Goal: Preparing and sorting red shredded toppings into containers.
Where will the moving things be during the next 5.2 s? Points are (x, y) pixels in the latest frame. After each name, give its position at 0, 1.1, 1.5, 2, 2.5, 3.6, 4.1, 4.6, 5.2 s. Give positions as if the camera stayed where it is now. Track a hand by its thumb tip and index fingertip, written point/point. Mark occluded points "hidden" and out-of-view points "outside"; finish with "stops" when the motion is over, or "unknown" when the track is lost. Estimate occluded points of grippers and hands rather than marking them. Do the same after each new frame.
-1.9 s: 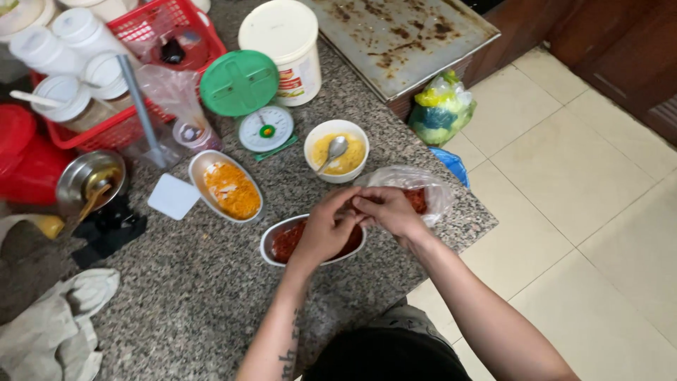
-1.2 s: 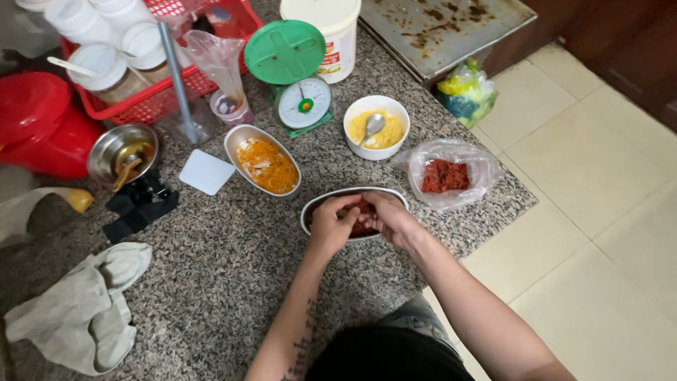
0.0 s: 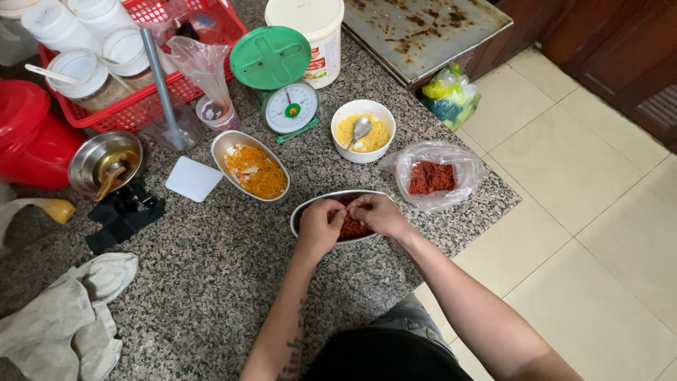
left hand: (343, 212)/(344, 209) (337, 214)/(339, 207) (356, 218)/(352, 205) (353, 211)/(350, 205) (338, 210)/(341, 206) stops
right hand: (349, 213)/(350, 210) (349, 210)/(348, 203) (358, 190)/(353, 195) (357, 198)/(351, 202) (347, 206)/(347, 204) (353, 211)/(353, 211) (363, 194)/(353, 203) (355, 203)/(351, 195) (353, 208)/(352, 207)

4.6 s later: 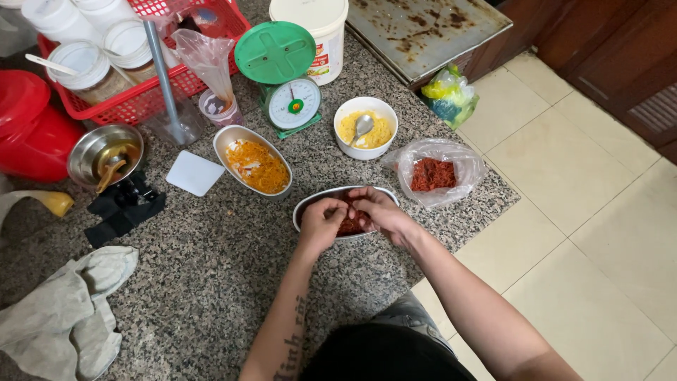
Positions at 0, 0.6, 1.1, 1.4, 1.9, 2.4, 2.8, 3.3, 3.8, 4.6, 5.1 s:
left hand: (343, 211)/(346, 206) (340, 207)/(344, 201) (340, 205)/(343, 203) (342, 207)/(343, 203) (343, 212)/(343, 209) (343, 212)/(342, 209) (331, 205)/(333, 202) (345, 216)/(346, 212) (328, 213)/(330, 209) (351, 212)/(347, 198) (340, 207)/(342, 205)
right hand: (356, 202)/(351, 194) (353, 207)/(352, 206) (351, 206)/(348, 210) (348, 207)/(347, 210) (346, 210)/(348, 205) (347, 209)/(348, 208) (360, 200)/(358, 202) (352, 208)/(349, 207) (362, 202)/(361, 205) (359, 200)/(349, 194) (356, 202)/(351, 198)

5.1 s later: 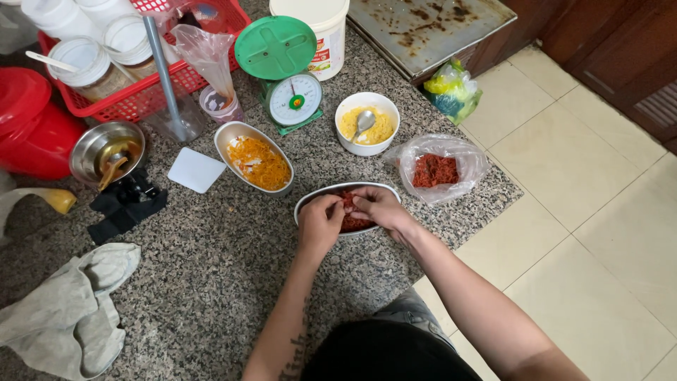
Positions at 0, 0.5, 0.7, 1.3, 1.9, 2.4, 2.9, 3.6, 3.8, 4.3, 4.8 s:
left hand: (340, 205)/(342, 203) (334, 208)/(336, 205) (341, 210)/(341, 202) (345, 207)/(343, 204) (353, 211)/(347, 198) (334, 198)/(339, 197) (328, 198)/(332, 199) (342, 206)/(343, 197) (343, 206)/(345, 200) (341, 204)/(345, 203) (335, 207)/(337, 207)

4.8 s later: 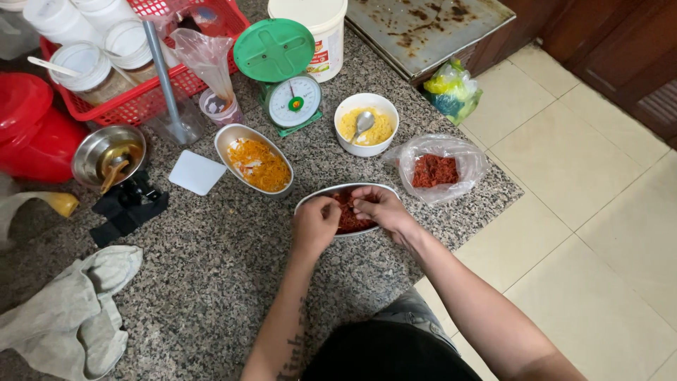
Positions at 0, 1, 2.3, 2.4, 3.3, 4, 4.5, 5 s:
left hand: (335, 207)/(336, 207) (351, 211)/(349, 200) (339, 203)/(342, 202) (341, 205)/(342, 204) (347, 212)/(341, 210) (337, 206)/(338, 204) (346, 209)/(341, 203) (351, 207)/(352, 201)
right hand: (355, 204)/(354, 196) (354, 200)/(354, 195) (349, 205)/(344, 211) (348, 208)/(344, 211) (356, 200)/(355, 211) (355, 207)/(354, 202) (367, 196)/(354, 191) (364, 206)/(352, 193)

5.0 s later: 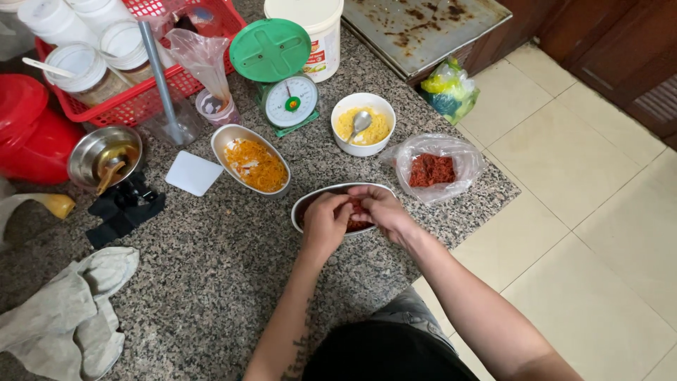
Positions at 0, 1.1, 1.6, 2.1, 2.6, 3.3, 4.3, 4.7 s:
left hand: (350, 207)/(351, 201) (350, 207)/(351, 199) (339, 204)/(343, 205) (336, 210)/(338, 203) (354, 210)/(351, 200) (335, 203)/(336, 199) (334, 200)/(335, 205) (344, 203)/(343, 198)
right hand: (363, 205)/(351, 193) (354, 200)/(352, 206) (350, 205)/(346, 207) (358, 214)/(357, 204) (359, 205)/(351, 191) (355, 197)/(350, 198) (358, 202)/(353, 208) (353, 208)/(350, 212)

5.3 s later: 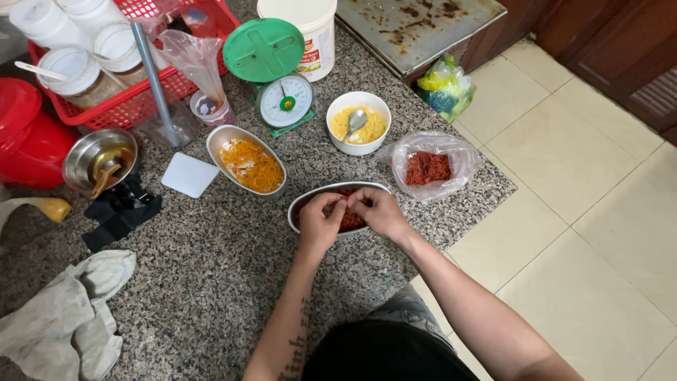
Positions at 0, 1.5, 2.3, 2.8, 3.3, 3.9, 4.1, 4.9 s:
left hand: (342, 203)/(343, 199) (338, 211)/(340, 206) (345, 206)/(344, 203) (344, 205)/(341, 202) (347, 208)/(345, 203) (328, 200)/(329, 197) (334, 203)/(334, 199) (345, 206)/(344, 202)
right hand: (347, 206)/(345, 204) (358, 197)/(352, 202) (352, 211)/(350, 210) (351, 208)/(351, 205) (350, 209)/(353, 207) (362, 203)/(358, 204) (356, 210)/(356, 207) (349, 210)/(348, 208)

